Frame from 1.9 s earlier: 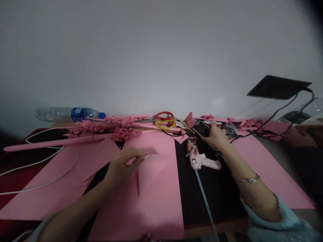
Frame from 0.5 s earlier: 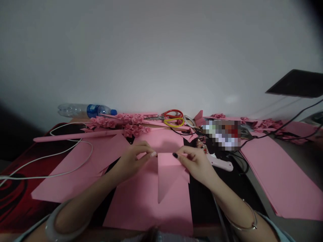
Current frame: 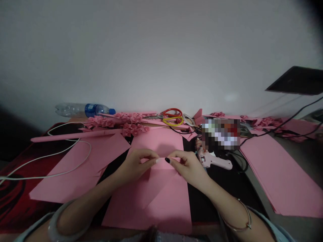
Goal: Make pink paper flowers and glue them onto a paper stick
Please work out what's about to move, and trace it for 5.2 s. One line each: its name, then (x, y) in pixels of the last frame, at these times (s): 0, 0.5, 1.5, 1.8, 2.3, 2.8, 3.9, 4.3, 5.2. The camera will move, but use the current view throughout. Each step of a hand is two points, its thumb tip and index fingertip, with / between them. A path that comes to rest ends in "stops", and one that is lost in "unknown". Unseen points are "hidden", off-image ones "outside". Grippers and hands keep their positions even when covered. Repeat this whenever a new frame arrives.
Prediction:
folded pink paper piece: (161, 175) (160, 175) (162, 165) (165, 163) (163, 164) (164, 161) (164, 147) (163, 152) (164, 149)
left hand: (159, 159)/(160, 164) (155, 158)/(157, 163) (157, 151)/(157, 142) (158, 155)/(160, 155) (155, 150)/(156, 150) (154, 157)/(158, 155) (152, 156)/(156, 151) (154, 162)/(164, 161) (152, 156)/(159, 157)
right hand: (167, 159)/(164, 163) (171, 158)/(169, 166) (173, 153)/(170, 148) (175, 152)/(176, 142) (177, 154)/(169, 154) (175, 157)/(171, 160) (178, 158)/(170, 156) (172, 164)/(163, 163) (175, 157)/(168, 155)

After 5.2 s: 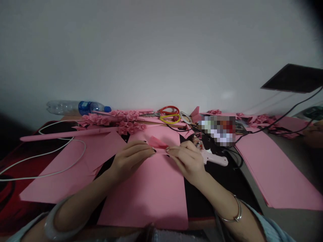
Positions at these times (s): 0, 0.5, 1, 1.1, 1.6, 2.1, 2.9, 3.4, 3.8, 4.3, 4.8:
folded pink paper piece: (160, 147) (164, 147) (164, 150) (164, 150) (159, 155) (161, 158) (161, 151) (160, 146) (160, 151) (160, 144) (163, 152)
left hand: (148, 154)/(155, 154) (150, 150)/(153, 133) (151, 149)/(155, 140) (151, 148)/(155, 142) (147, 144)/(150, 144) (151, 151)/(154, 143) (149, 160)/(158, 158) (147, 151)/(152, 143) (152, 160)/(161, 157) (140, 149)/(150, 146) (152, 148)/(154, 137)
right hand: (171, 154)/(164, 153) (181, 147)/(179, 149) (174, 149)/(172, 146) (173, 149)/(172, 144) (176, 147)/(169, 152) (170, 150)/(168, 155) (174, 159)/(164, 156) (176, 153)/(167, 150) (168, 157)/(161, 156) (178, 148)/(173, 140) (173, 148)/(174, 153)

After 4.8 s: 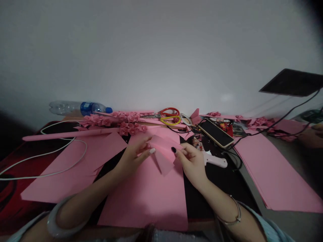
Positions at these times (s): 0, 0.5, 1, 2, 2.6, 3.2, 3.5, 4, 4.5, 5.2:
folded pink paper piece: (164, 153) (163, 154) (159, 163) (157, 160) (161, 155) (161, 163) (160, 161) (161, 147) stops
left hand: (153, 149)/(155, 138) (155, 148)/(156, 151) (156, 152)/(147, 161) (151, 149)/(154, 149) (154, 147)/(152, 148) (149, 146)/(152, 149) (153, 149)/(154, 142) (152, 157)/(160, 158) (145, 146)/(150, 140) (148, 153)/(156, 154)
right hand: (174, 149)/(174, 154) (173, 150)/(169, 149) (172, 147)/(173, 134) (171, 150)/(169, 149) (167, 150)/(166, 149) (175, 149)/(168, 152) (169, 152)/(166, 148) (174, 158)/(165, 158) (179, 149)/(174, 149) (175, 153)/(168, 154)

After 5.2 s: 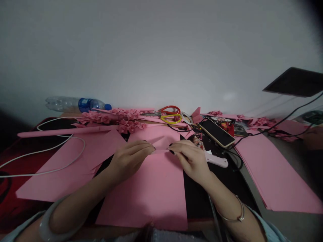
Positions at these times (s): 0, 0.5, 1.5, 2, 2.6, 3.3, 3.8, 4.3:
folded pink paper piece: (161, 146) (153, 136) (162, 154) (156, 154) (164, 161) (163, 161) (166, 159) (163, 153)
left hand: (147, 152)/(155, 153) (140, 133)/(142, 140) (151, 157)/(162, 143) (155, 145)/(153, 152) (150, 146)/(154, 146) (152, 147)/(158, 146) (148, 143)/(156, 151) (156, 149)/(150, 129)
right hand: (175, 152)/(168, 153) (173, 156)/(170, 134) (178, 143)/(181, 132) (162, 159)/(164, 160) (172, 151)/(169, 144) (170, 150)/(170, 146) (175, 144)/(181, 154) (174, 146)/(175, 143)

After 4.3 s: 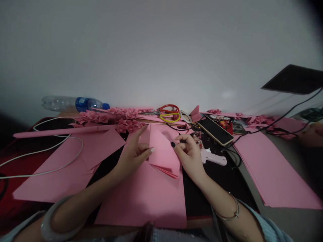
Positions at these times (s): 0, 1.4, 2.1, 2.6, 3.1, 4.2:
folded pink paper piece: (163, 152) (159, 151) (161, 152) (162, 155) (159, 159) (162, 151)
left hand: (155, 148)/(149, 128) (148, 146)/(150, 147) (151, 147)/(154, 139) (151, 148)/(154, 146) (156, 150)/(157, 143) (152, 155)/(159, 152)
right hand: (173, 144)/(174, 142) (175, 146)/(168, 148) (170, 146)/(168, 149) (173, 147)/(168, 141) (166, 151)/(163, 150) (175, 153)/(166, 153)

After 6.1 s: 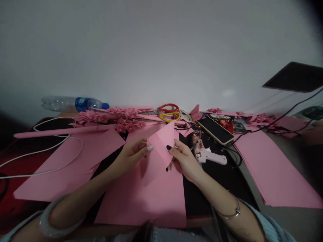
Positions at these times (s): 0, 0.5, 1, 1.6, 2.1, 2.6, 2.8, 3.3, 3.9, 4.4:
folded pink paper piece: (159, 151) (156, 153) (159, 151) (160, 153) (150, 153) (150, 148) (154, 145) (159, 156) (160, 159) (161, 156)
left hand: (152, 146)/(153, 149) (147, 146)/(153, 139) (151, 152)/(156, 140) (153, 151)/(158, 138) (146, 137)/(141, 124) (141, 135)/(136, 127) (145, 138)/(140, 127) (147, 147)/(149, 141) (150, 153)/(155, 148) (145, 153)/(151, 148)
right hand: (167, 147)/(169, 148) (169, 146)/(174, 137) (169, 146)/(172, 136) (168, 144)/(172, 134) (165, 148)/(159, 137) (164, 154)/(163, 153) (173, 147)/(166, 141) (172, 149)/(163, 140) (169, 152)/(170, 147) (170, 145)/(170, 149)

